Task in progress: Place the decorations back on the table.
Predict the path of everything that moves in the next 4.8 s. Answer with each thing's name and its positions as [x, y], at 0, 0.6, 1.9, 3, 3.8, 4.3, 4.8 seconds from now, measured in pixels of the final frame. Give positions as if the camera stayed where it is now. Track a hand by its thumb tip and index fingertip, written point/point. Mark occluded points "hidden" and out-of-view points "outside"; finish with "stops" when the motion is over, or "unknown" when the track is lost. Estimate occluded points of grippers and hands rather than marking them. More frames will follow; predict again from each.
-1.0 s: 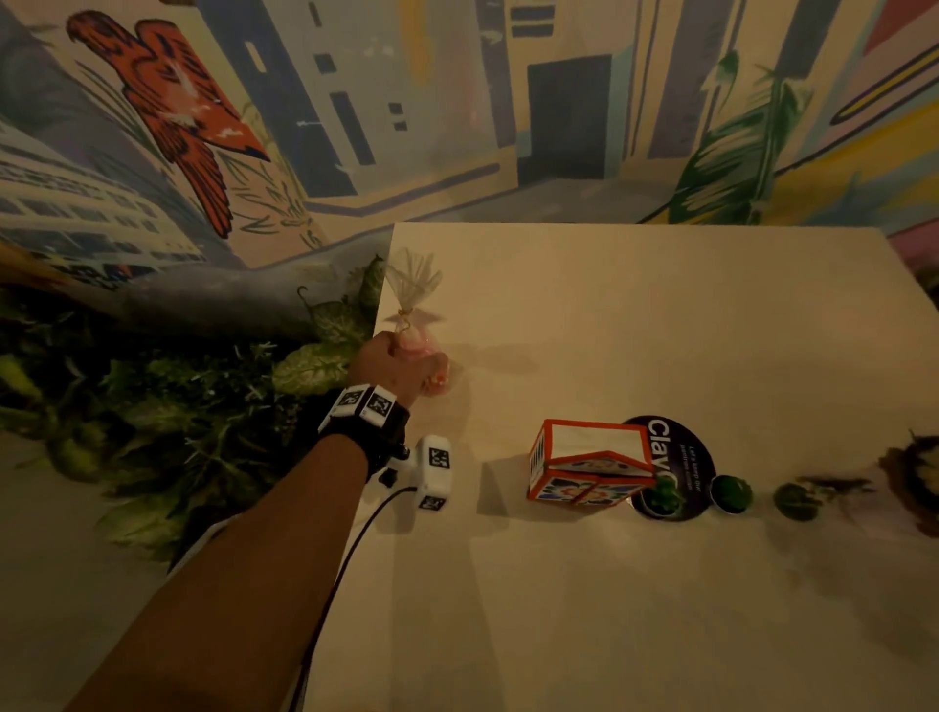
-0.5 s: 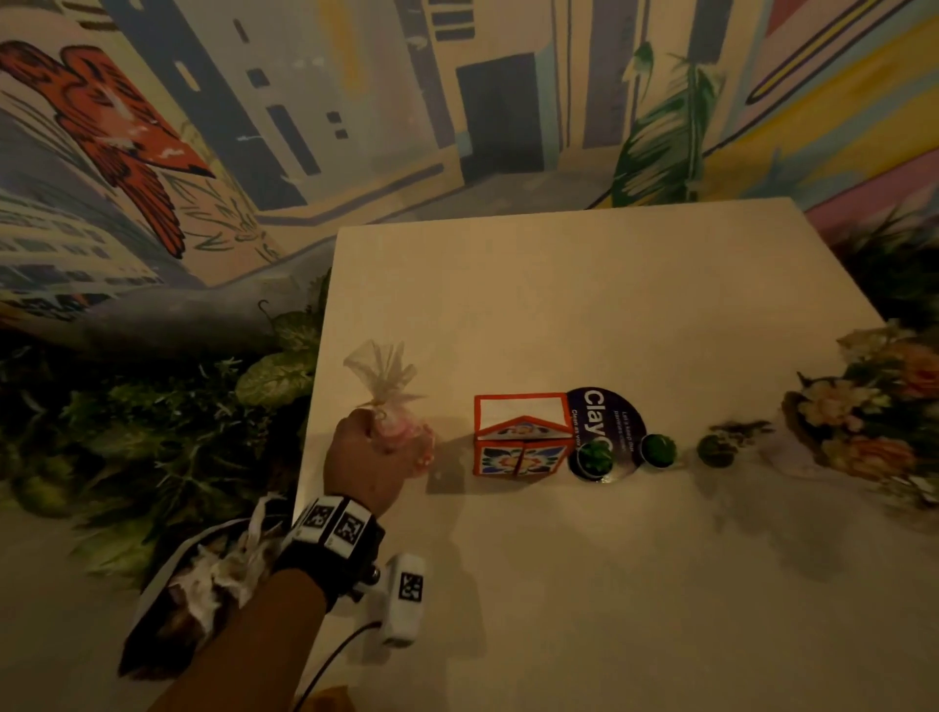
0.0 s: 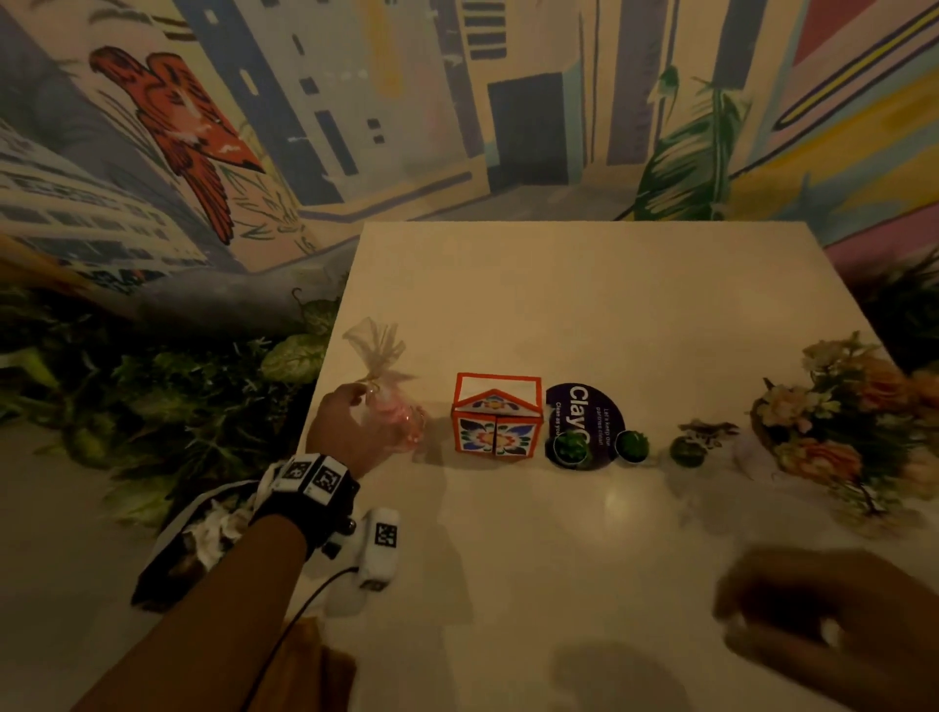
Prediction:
pink cellophane gift bag: hidden [387, 395] [399, 381] stops
orange patterned house-shaped box: [497, 417] [488, 416] [489, 398] stops

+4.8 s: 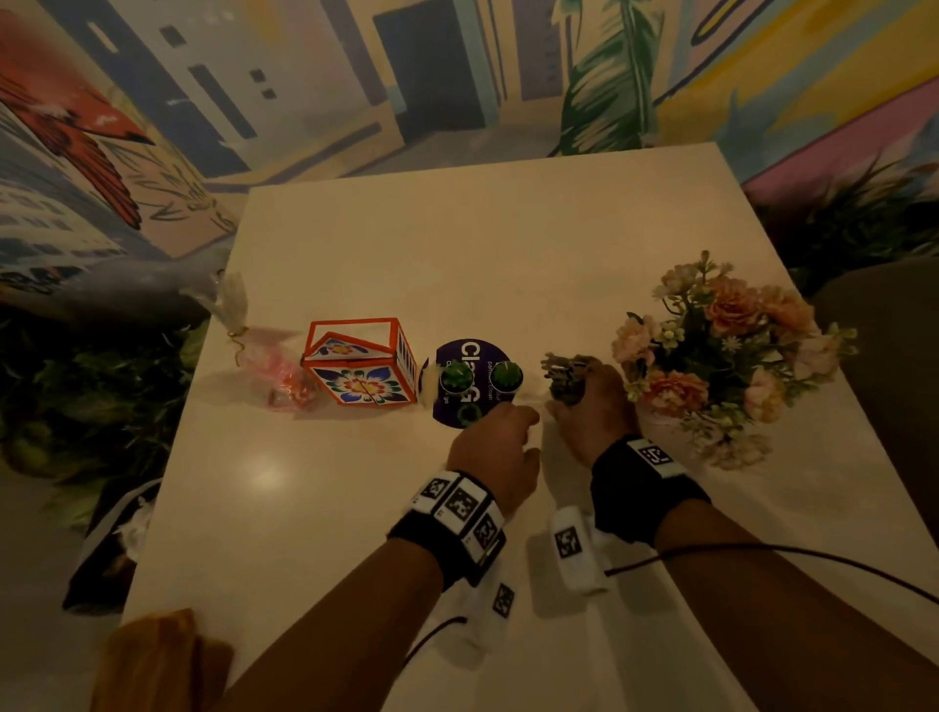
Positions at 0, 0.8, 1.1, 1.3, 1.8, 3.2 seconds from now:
pot of peach flowers: [726, 352] [726, 352] [717, 358] [708, 348] [683, 335] [690, 331]
left hand: [536, 443]/[538, 412] [558, 431]/[559, 418] [659, 442]/[632, 404] [672, 418]/[661, 386] [646, 407]/[635, 416] [629, 417]/[593, 400]
right hand: [547, 403]/[573, 368] [596, 483]/[610, 432] [683, 460]/[699, 420] [718, 380]/[669, 370] [735, 345]/[688, 342] [735, 335]/[685, 332]

